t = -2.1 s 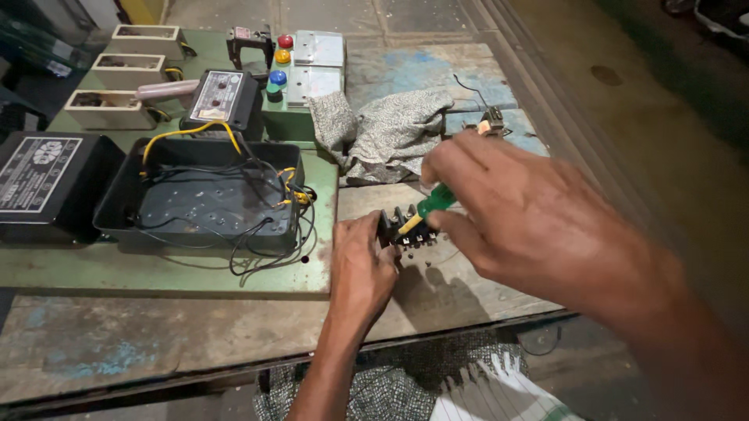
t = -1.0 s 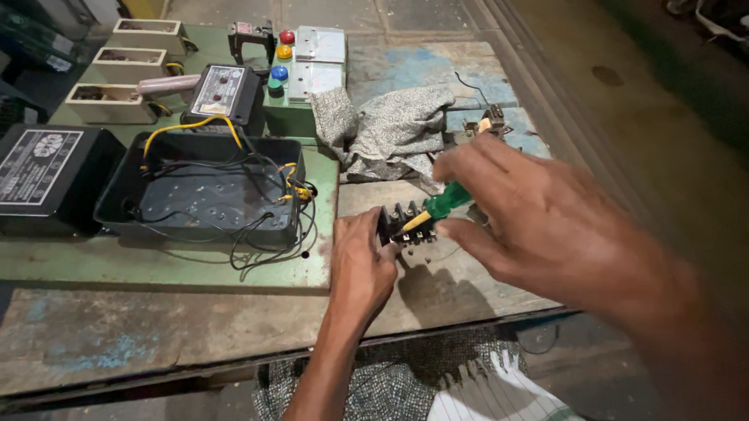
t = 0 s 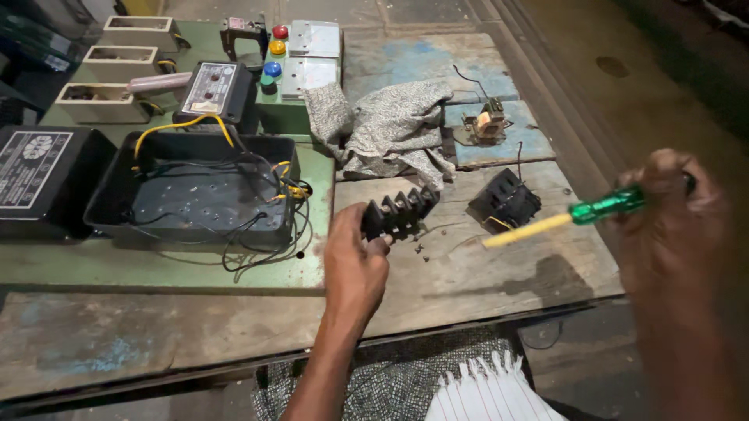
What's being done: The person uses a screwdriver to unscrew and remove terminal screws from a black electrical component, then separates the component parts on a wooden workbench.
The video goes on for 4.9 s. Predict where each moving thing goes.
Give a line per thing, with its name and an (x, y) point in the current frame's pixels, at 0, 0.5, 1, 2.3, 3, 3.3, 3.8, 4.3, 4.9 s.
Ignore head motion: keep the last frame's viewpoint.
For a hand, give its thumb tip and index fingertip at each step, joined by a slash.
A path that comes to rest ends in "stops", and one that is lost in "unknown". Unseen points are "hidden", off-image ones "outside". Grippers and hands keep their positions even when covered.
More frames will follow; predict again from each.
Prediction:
green-handled screwdriver with yellow shaft: (582, 214) (490, 286) (494, 248) (521, 270) (497, 237) (495, 256) (451, 278) (483, 259) (533, 245)
black contactor terminal block: (398, 216) (386, 210) (388, 207) (389, 208) (421, 220) (419, 220) (389, 230) (377, 223) (389, 231)
left hand: (377, 245)/(368, 210) (379, 234)/(358, 207) (381, 233)/(357, 206) (383, 234)/(359, 207) (405, 247)/(395, 206) (418, 237)/(395, 195) (383, 232)/(391, 200) (393, 242)/(379, 193) (417, 262)/(359, 199)
right hand: (642, 154)/(640, 179) (430, 283)/(442, 265) (467, 236)/(472, 227) (449, 232)/(451, 220) (457, 241)/(452, 218) (447, 258)/(452, 229) (417, 273)/(423, 236) (448, 255)/(444, 219) (556, 192)/(554, 188)

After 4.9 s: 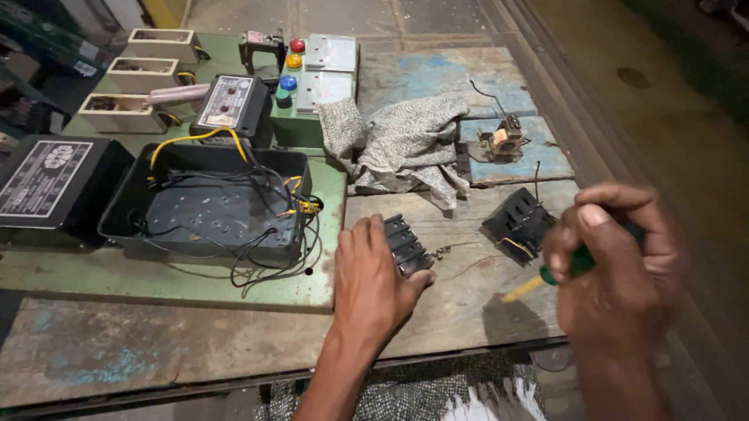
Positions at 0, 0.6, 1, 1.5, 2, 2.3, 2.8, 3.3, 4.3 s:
green-handled screwdriver with yellow shaft: (555, 272) (432, 242) (419, 235) (414, 234) (417, 236) (419, 252) (512, 255) (548, 236) (536, 224)
left hand: (430, 280)/(373, 213) (404, 291)/(357, 207) (407, 291)/(350, 202) (402, 291)/(350, 202) (401, 290)/(356, 199) (400, 288)/(360, 202) (417, 299)/(382, 217) (403, 287)/(386, 213) (405, 297)/(380, 228)
right hand: (581, 218)/(579, 214) (437, 262)/(437, 227) (433, 255)/(423, 220) (430, 251)/(423, 220) (428, 254)/(424, 223) (431, 267)/(425, 236) (525, 223)/(501, 224) (649, 185)/(563, 227) (665, 189)/(557, 235)

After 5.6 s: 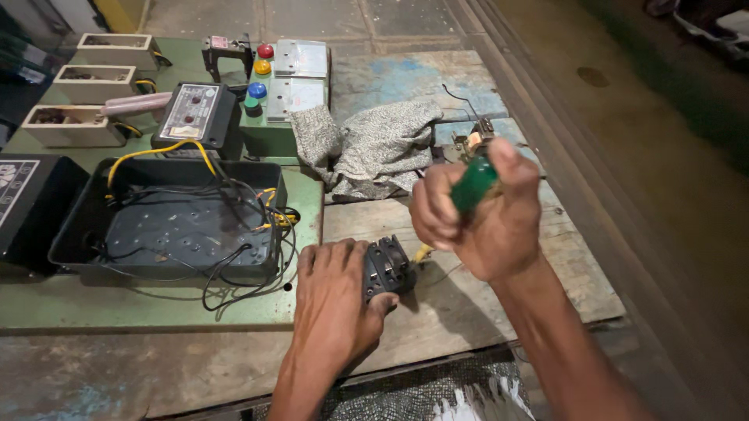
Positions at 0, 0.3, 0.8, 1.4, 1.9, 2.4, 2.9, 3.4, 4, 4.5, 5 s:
green-handled screwdriver with yellow shaft: (454, 213) (455, 217) (454, 215) (510, 256) (522, 262) (517, 271) (512, 297) (473, 253) (433, 222) (432, 222) (441, 227)
left hand: (397, 302)/(363, 241) (395, 304)/(366, 239) (393, 303)/(364, 240) (395, 310)/(369, 239) (392, 314)/(371, 241) (393, 313)/(370, 242) (393, 314)/(368, 241) (393, 309)/(363, 239) (387, 306)/(360, 239) (388, 307)/(360, 238) (382, 272)/(389, 246)
right hand: (509, 144)/(463, 219) (491, 150)/(465, 197) (506, 128)/(472, 170) (580, 203)/(574, 242) (627, 204)/(602, 257) (621, 213)/(592, 265) (590, 268)/(554, 308) (542, 186)/(497, 231) (464, 146)/(443, 191) (457, 134)/(426, 213) (495, 141)/(445, 201)

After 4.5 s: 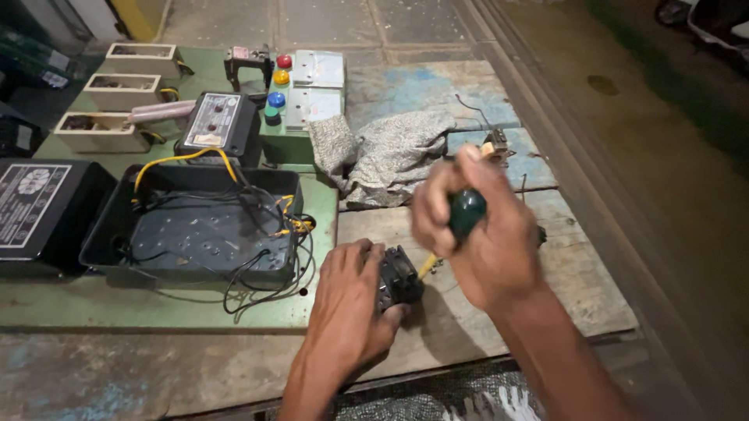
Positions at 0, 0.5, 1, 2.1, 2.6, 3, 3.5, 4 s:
green-handled screwdriver with yellow shaft: (453, 232) (461, 237) (460, 242) (486, 265) (486, 273) (491, 281) stops
left hand: (402, 314)/(376, 245) (399, 279)/(405, 254) (397, 289)/(390, 246) (390, 310)/(376, 244) stops
right hand: (480, 148)/(447, 223) (517, 156)/(466, 212) (505, 152)/(474, 205) (485, 287)/(497, 247) (489, 297)/(495, 269) (506, 292)/(506, 260) (515, 310)/(511, 278) (500, 302)/(510, 254)

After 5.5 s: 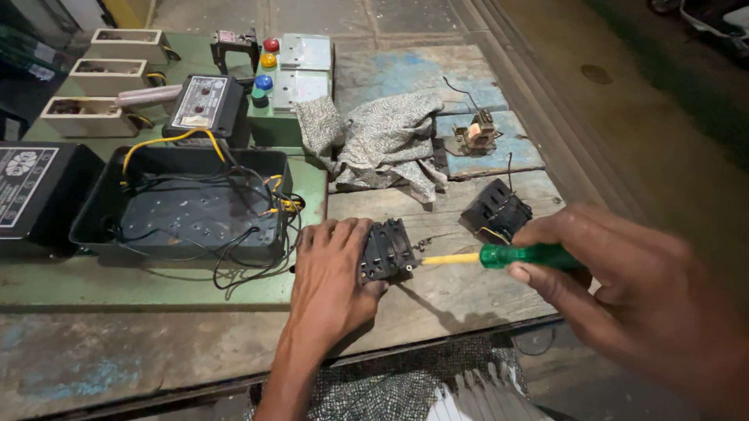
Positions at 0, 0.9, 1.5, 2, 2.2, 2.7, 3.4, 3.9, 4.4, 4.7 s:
green-handled screwdriver with yellow shaft: (491, 256) (511, 255) (526, 266) (525, 237) (532, 234) (554, 228) (562, 231) (585, 233) (552, 235) (494, 285)
left hand: (380, 287)/(367, 221) (384, 286)/(356, 222) (382, 279)/(389, 250) (390, 266)/(386, 249) (392, 279)/(389, 263) (437, 268)/(442, 255) (440, 263)/(442, 258) (428, 271)/(436, 254) (388, 330)/(397, 304) (421, 337)/(396, 306)
right hand: (522, 274)/(524, 248) (539, 269)/(544, 245) (559, 272)/(579, 253) (550, 216)/(565, 211) (562, 206)/(577, 206) (585, 202)/(599, 209) (601, 204)/(610, 212) (626, 207)/(638, 221) (518, 237)/(518, 237) (452, 285)/(455, 272)

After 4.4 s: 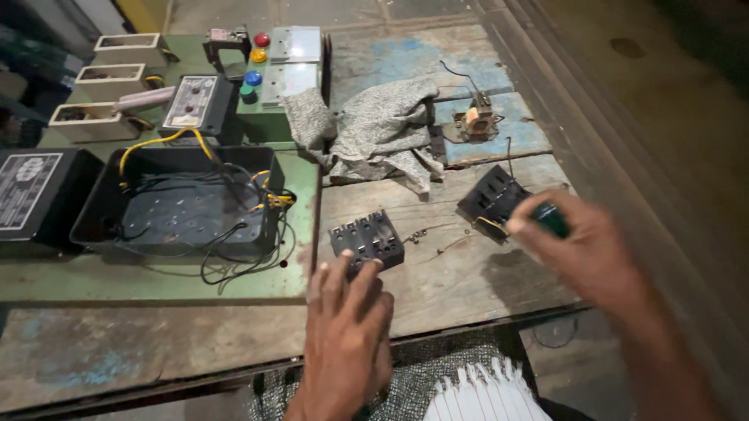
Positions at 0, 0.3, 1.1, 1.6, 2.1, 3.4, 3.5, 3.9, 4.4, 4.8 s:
green-handled screwdriver with yellow shaft: (550, 222) (490, 276) (505, 268) (543, 221) (487, 197) (396, 194) (399, 190) (364, 205) (379, 196) (392, 195)
left hand: (378, 323)/(387, 297) (412, 330)/(387, 299) (464, 314)/(425, 256) (384, 283)/(371, 240) (388, 277)/(343, 219) (388, 278)/(346, 224) (390, 278)/(344, 221) (384, 279)/(348, 226) (383, 283)/(347, 222) (384, 264)/(369, 218)
right hand: (513, 226)/(515, 226) (447, 276)/(451, 263) (471, 267)/(468, 226) (499, 201)/(499, 199) (588, 116)/(537, 158) (419, 109)/(406, 145) (423, 101)/(410, 142) (363, 141)/(372, 202) (409, 108)/(385, 160) (403, 100)/(395, 139)

